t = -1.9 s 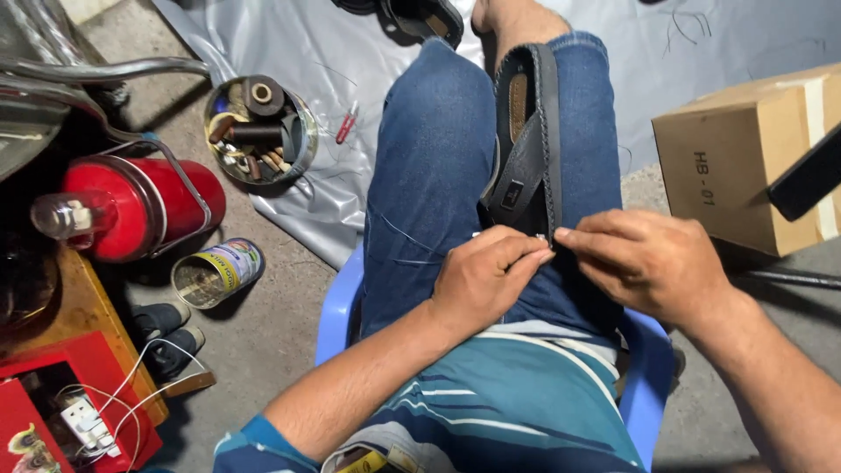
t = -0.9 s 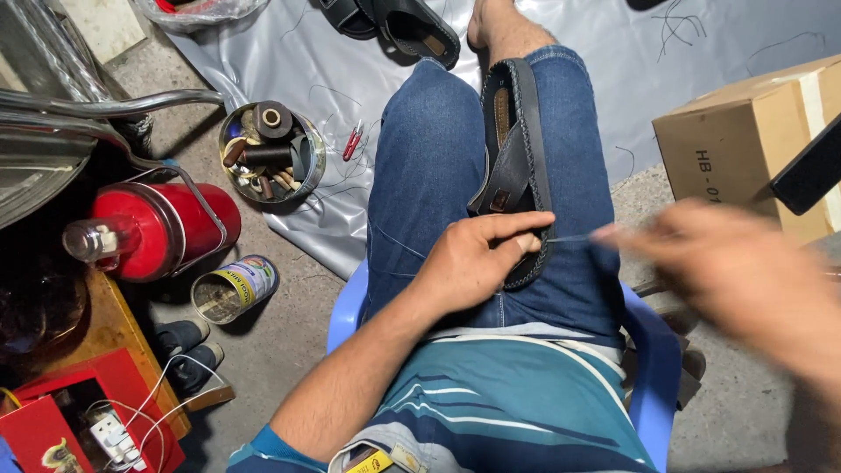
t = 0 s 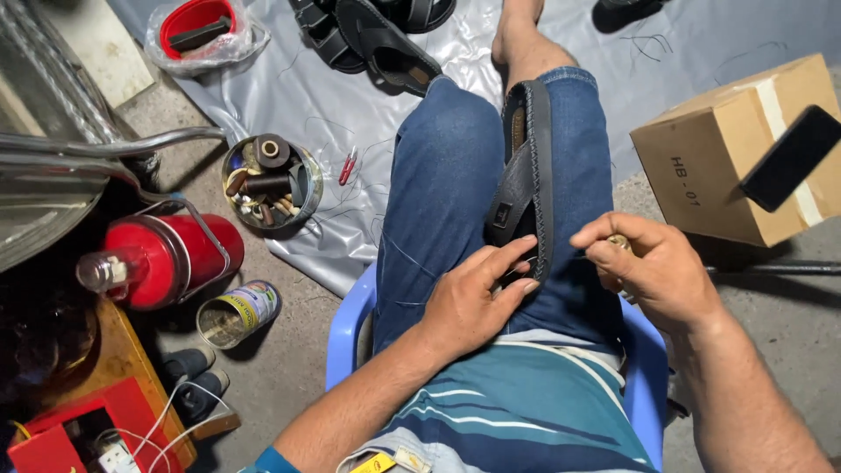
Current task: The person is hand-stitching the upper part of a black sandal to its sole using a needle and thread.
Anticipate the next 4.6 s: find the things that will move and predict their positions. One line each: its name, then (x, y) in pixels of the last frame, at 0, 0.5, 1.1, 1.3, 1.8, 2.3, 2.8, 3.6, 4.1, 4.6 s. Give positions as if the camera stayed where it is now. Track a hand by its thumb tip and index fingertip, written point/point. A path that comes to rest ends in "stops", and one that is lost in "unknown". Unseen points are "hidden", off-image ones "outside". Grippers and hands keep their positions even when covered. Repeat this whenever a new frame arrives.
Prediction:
black thong sandal: (524, 181) (535, 192) (532, 188) (530, 181) (526, 166) (532, 182) (554, 174) (541, 183) (534, 175) (530, 173)
stitching awl with brass collar: (618, 246) (637, 276) (591, 286) (597, 274) (582, 235) (606, 259) (610, 268) hidden hidden hidden
thin sewing thread: (562, 260) (572, 277) (548, 279) (532, 250) (526, 248) (544, 249) (548, 253) (451, 228) (434, 235) (429, 247)
left hand: (532, 286)/(533, 239) (544, 301)/(547, 251) (541, 283)/(539, 241) (531, 280)/(530, 233) (512, 258)/(513, 228) (507, 275)/(515, 267) (548, 286)/(554, 245) (347, 228)/(369, 211) (544, 266)/(540, 245) (549, 257)/(546, 252)
right hand: (586, 249)/(581, 250) (598, 268)/(601, 270) (561, 287)/(568, 296) (555, 277)/(558, 286) (565, 241)/(557, 231) (580, 252)/(575, 219) (578, 256)/(570, 248) (636, 244)/(604, 217) (602, 261)/(558, 240) (577, 265)/(555, 241)

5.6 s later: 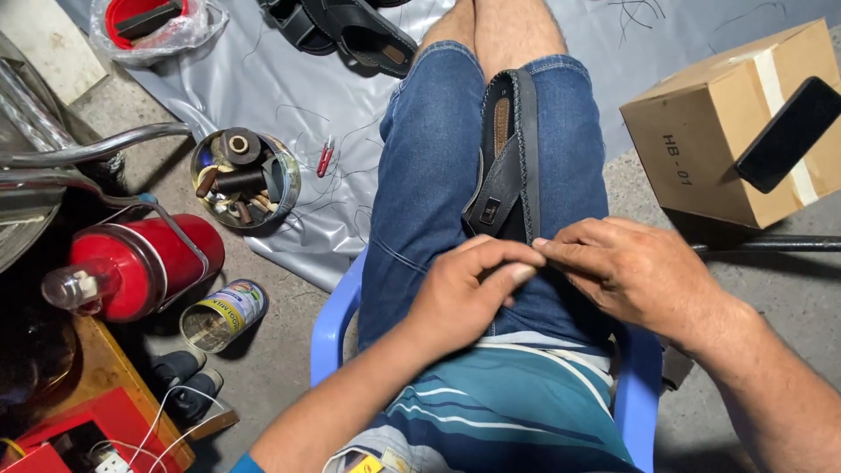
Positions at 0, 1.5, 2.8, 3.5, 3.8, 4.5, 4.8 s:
black thong sandal: (507, 164) (504, 177) (501, 189) (499, 161) (504, 189) (504, 172) (500, 169)
stitching awl with brass collar: hidden (543, 268) (594, 261) (596, 297) hidden hidden hidden
thin sewing thread: (401, 259) (501, 261) (521, 253) (409, 268) (419, 236) (402, 255) (394, 256)
left hand: (525, 271)/(532, 260) (493, 265)/(495, 231) (499, 272)/(514, 244) (521, 295)/(539, 260) (213, 216)/(217, 222) (524, 260)/(522, 250) (526, 259)/(526, 248)
right hand: (564, 273)/(536, 244) (522, 262)/(509, 250) (557, 265)/(546, 254) (562, 299)/(547, 281) (612, 257)/(572, 220) (563, 271)/(539, 236) (565, 250)/(535, 235)

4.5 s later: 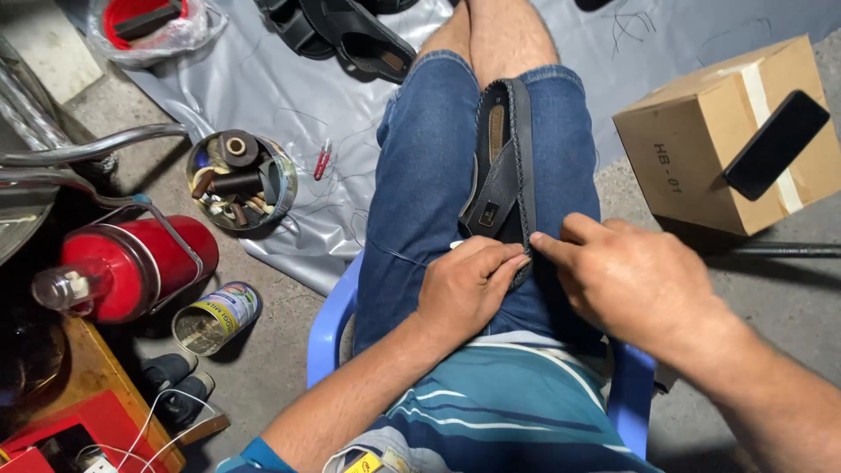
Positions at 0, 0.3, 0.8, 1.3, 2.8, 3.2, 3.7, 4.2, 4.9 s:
black thong sandal: (502, 173) (498, 171) (499, 174) (497, 163) (473, 180) (497, 158) (533, 173) (508, 188) (501, 189)
stitching awl with brass collar: hidden hidden (522, 238) hidden (824, 227) (581, 240) (587, 239) (590, 248) (535, 242)
thin sewing thread: (401, 255) (393, 255) (501, 258) (391, 256) (514, 246) (536, 243) (535, 243) (530, 248) (453, 240)
left hand: (522, 259)/(520, 250) (524, 258)/(523, 248) (489, 275)/(497, 271) (508, 258)/(524, 238) (436, 256)/(452, 262) (466, 309)/(491, 320) (482, 262)/(486, 266) (498, 254)/(513, 236) (287, 227)/(292, 225)
right hand: (560, 271)/(537, 237) (561, 250)/(533, 235) (559, 259)/(531, 237) (563, 265)/(528, 234) outside (549, 246)/(546, 234) (554, 240)/(550, 236) (552, 251)/(549, 245) (583, 262)/(537, 239)

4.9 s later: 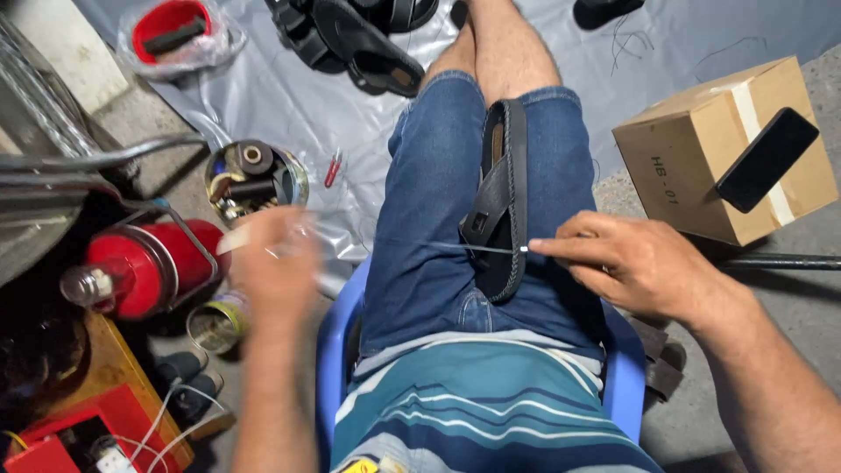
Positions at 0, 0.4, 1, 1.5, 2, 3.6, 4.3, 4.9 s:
stitching awl with brass collar: (528, 248) hidden hidden hidden (518, 243) (578, 256) (778, 203) (576, 248)
thin sewing thread: (453, 246) (403, 255) (404, 257) (506, 263) (399, 263) (501, 254) (548, 235) (522, 246)
left hand: (302, 230)/(307, 228) (516, 260)/(509, 251) (525, 261)/(520, 255) (493, 281)/(493, 276) (499, 256)/(494, 246) (487, 277)/(495, 242) (473, 272)/(483, 268) (507, 262)/(507, 239)
right hand: (572, 268)/(530, 246) (565, 261)/(525, 243) (559, 265)/(532, 241) (549, 265)/(525, 243) (552, 260)/(526, 242) (546, 262)/(549, 273) (788, 147)/(793, 136) (539, 247)/(533, 246)

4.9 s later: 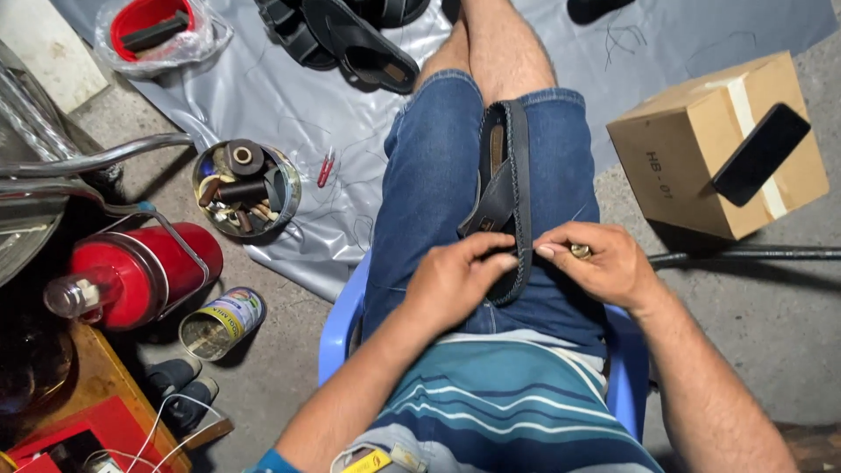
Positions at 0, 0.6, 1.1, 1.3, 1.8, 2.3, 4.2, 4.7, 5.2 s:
stitching awl with brass collar: (580, 250) hidden hidden hidden hidden (521, 254) hidden (583, 256) (565, 269)
thin sewing thread: (526, 250) (418, 240) (398, 261) (399, 250) (401, 249) (505, 278) (562, 239) (508, 263) (423, 252)
left hand: (513, 267)/(511, 243) (281, 224)/(297, 224) (516, 272)/(507, 251) (521, 261)/(519, 251) (525, 262)/(523, 252) (488, 309)/(495, 304) (482, 288)/(491, 282) (526, 306)/(503, 244) (513, 281)/(526, 263)
right hand: (542, 250)/(536, 248) (589, 230)/(556, 204) (568, 255)/(529, 240) (555, 259)/(535, 241) (545, 256)/(531, 236) (554, 274)/(530, 253) (816, 130)/(805, 99) (542, 265)/(536, 253) (529, 292)/(532, 282)

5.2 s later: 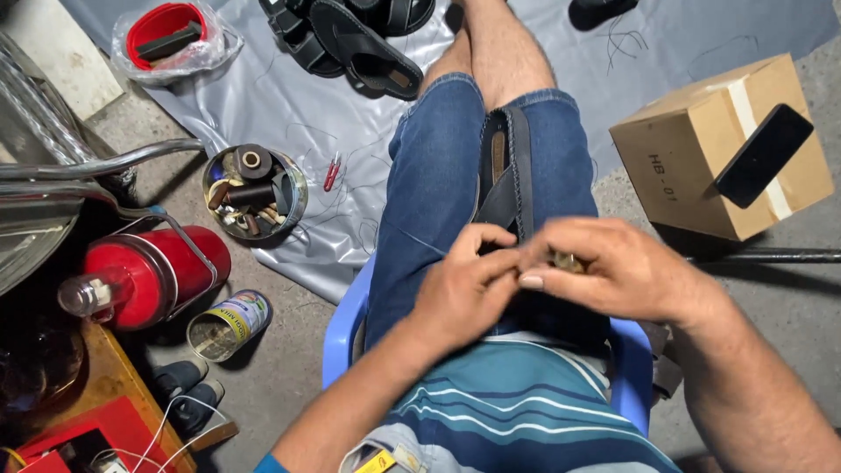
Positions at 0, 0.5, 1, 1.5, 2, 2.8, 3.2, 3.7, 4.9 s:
black thong sandal: (503, 184) (497, 207) (500, 196) (501, 191) (503, 198) stops
stitching awl with brass collar: (565, 261) (528, 243) (526, 243) (524, 243) (523, 242) (571, 246) (598, 248) (564, 233) (582, 243)
thin sewing thread: (426, 246) (436, 249) (403, 266) (405, 266) (507, 259) (555, 235) (535, 243) (502, 246) (528, 246)
left hand: (514, 275)/(528, 258) (347, 256)/(342, 220) (522, 265)/(516, 253) (526, 260)/(523, 255) (488, 288)/(492, 287) (514, 244)/(513, 231) (511, 271)/(508, 239) (475, 249)/(481, 235) (515, 255)/(516, 238)
right hand: (529, 284)/(533, 275) (573, 256)/(530, 240) (566, 256)/(530, 238) (565, 258)/(534, 237) (553, 256)/(531, 239) (660, 260)/(608, 218) (558, 258)/(562, 265) (525, 242)/(521, 232) (543, 246)/(540, 242)

